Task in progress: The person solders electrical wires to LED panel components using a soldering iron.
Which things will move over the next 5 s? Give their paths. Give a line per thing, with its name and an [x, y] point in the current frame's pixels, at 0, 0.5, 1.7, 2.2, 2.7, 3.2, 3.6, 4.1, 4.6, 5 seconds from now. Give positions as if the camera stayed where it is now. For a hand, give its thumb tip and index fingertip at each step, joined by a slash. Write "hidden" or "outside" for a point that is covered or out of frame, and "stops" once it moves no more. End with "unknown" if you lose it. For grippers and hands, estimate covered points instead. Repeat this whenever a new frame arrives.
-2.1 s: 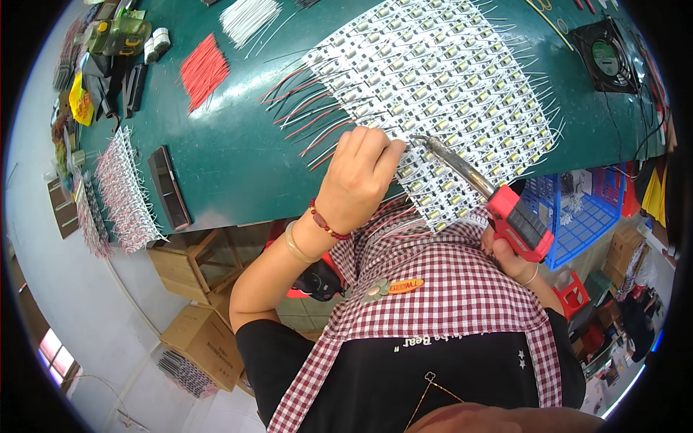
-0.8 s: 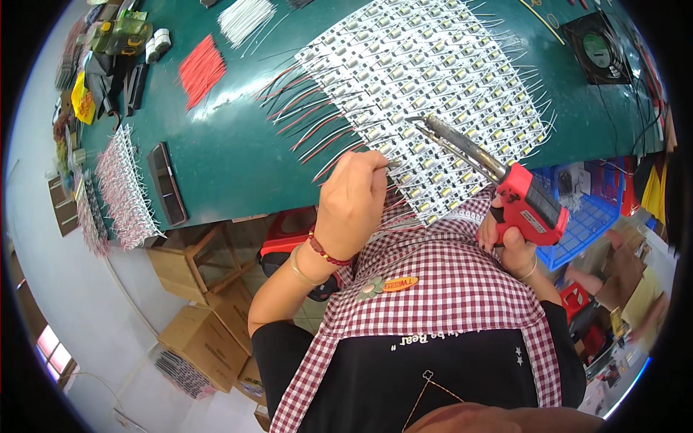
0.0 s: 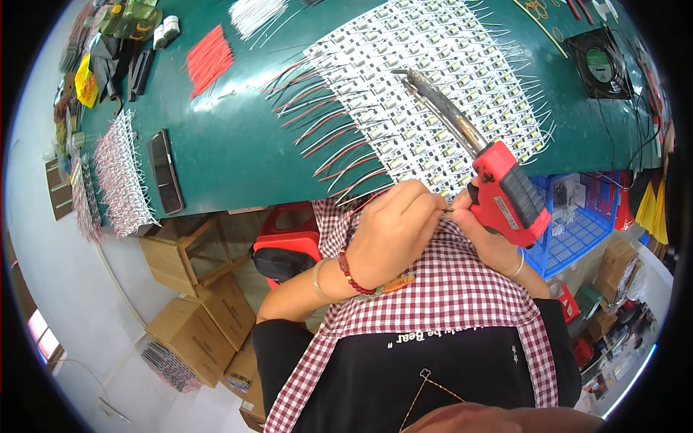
red soldering gun: [495, 168] [502, 200] [489, 214] [494, 214] [491, 212] [492, 210] [489, 209] [492, 213] [500, 214] [504, 214]
few thin white wires: [446, 210] [399, 153] [398, 149] [398, 147] [398, 146] [396, 145] [397, 144] [395, 143] [391, 143] [388, 144]
left hand: [427, 207]/[433, 204] [384, 165]/[395, 153] [383, 164]/[396, 151] stops
right hand: [452, 219]/[463, 179] [491, 234]/[482, 223] [473, 246]/[476, 236] [476, 248]/[478, 238] [474, 249]/[476, 238] [474, 248]/[475, 237] [472, 247]/[474, 234] [474, 250]/[476, 238] [477, 252]/[479, 239] [482, 250]/[479, 238]

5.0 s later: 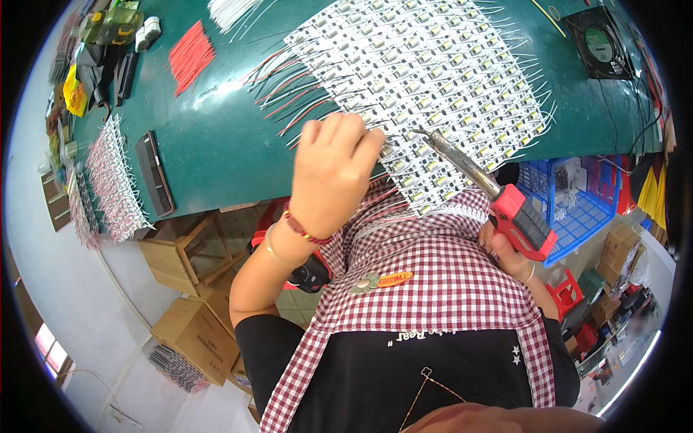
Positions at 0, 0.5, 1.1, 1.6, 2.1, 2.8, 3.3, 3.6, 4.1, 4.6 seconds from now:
red soldering gun: [507, 202] [502, 210] [501, 216] [510, 214] [510, 220] [499, 222] [505, 219] [506, 220] [505, 230] [497, 232]
few thin white wires: [383, 132] [401, 148] [401, 147] [400, 145] [407, 163] [408, 160] [407, 157] [407, 157] [411, 174] [411, 173]
left hand: [364, 148]/[376, 138] [382, 162]/[397, 151] [384, 166]/[400, 152] [384, 165]/[399, 151] [391, 175]/[409, 166] [396, 177]/[409, 163] [395, 177]/[408, 162] [394, 174]/[406, 161] [396, 186]/[413, 178] [397, 188]/[414, 176]
right hand: [485, 241]/[482, 227] [486, 244]/[485, 240] [480, 253]/[482, 242] [489, 252]/[481, 241] [491, 254]/[490, 245] [479, 255]/[483, 247] [482, 255]/[484, 246] [483, 255]/[484, 247] [484, 262]/[486, 253] [481, 262]/[486, 253]

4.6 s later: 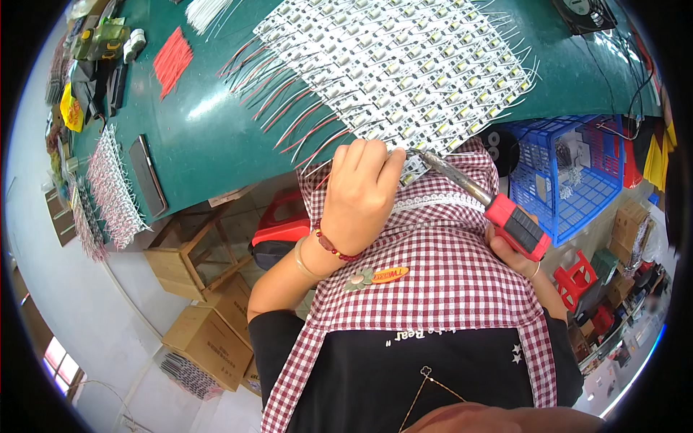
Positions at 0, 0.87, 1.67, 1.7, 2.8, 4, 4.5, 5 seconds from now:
red soldering gun: [500, 211] [509, 211] [509, 218] [509, 219] [507, 221] [561, 104] [554, 84] [540, 64]
left hand: [385, 167]/[401, 152] [388, 165]/[398, 150] [391, 176]/[407, 165] unknown
right hand: [485, 244]/[491, 234] [486, 245]/[489, 233] [491, 251]/[494, 241] [491, 252]/[495, 241] [490, 251]/[493, 236] [559, 146]/[529, 115] [556, 120]/[525, 99] [543, 102]/[512, 83]

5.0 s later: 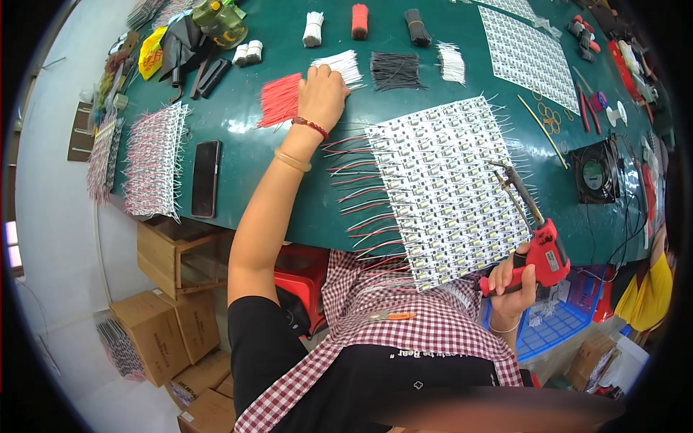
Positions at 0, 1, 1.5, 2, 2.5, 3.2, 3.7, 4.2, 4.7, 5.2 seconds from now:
red soldering gun: [545, 238] [550, 239] [555, 232] [551, 226] [550, 220] [499, 202] [499, 210] [494, 210] [488, 215] [481, 209]
small bunch of white wires: hidden [351, 87] [328, 80] [338, 86] [339, 89] [465, 236] [466, 240] [463, 244] [460, 244] [444, 249]
left hand: [345, 93]/[339, 86] [342, 88]/[341, 85] [330, 78]/[337, 79] [338, 87]/[347, 79] [346, 92]/[356, 88] [458, 249]/[456, 243] [457, 246]/[455, 240] [455, 251]/[458, 243] [447, 251]/[460, 245] [439, 251]/[442, 247]
right hand: [535, 264]/[521, 244] [539, 264]/[525, 244] [543, 259]/[531, 238] [541, 252]/[527, 234] [540, 249]/[527, 228] [466, 244]/[477, 231] [464, 248]/[480, 231] [462, 251]/[478, 234] [464, 248]/[480, 230] [457, 253]/[457, 238]

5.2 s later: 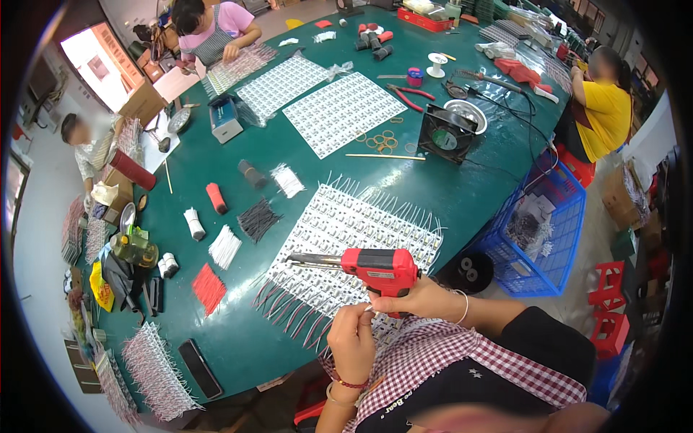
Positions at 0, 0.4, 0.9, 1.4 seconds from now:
red soldering gun: [366, 265] [354, 267] [362, 275] [352, 236]
small bunch of white wires: [367, 309] [359, 309] [364, 309] [272, 282]
left hand: [368, 312]/[366, 309] [361, 315]/[360, 313] [357, 315]/[354, 308] [267, 291]/[266, 281]
right hand: [372, 305]/[370, 295] [365, 307]/[362, 298] [371, 311]/[366, 279] [360, 263]/[360, 254]

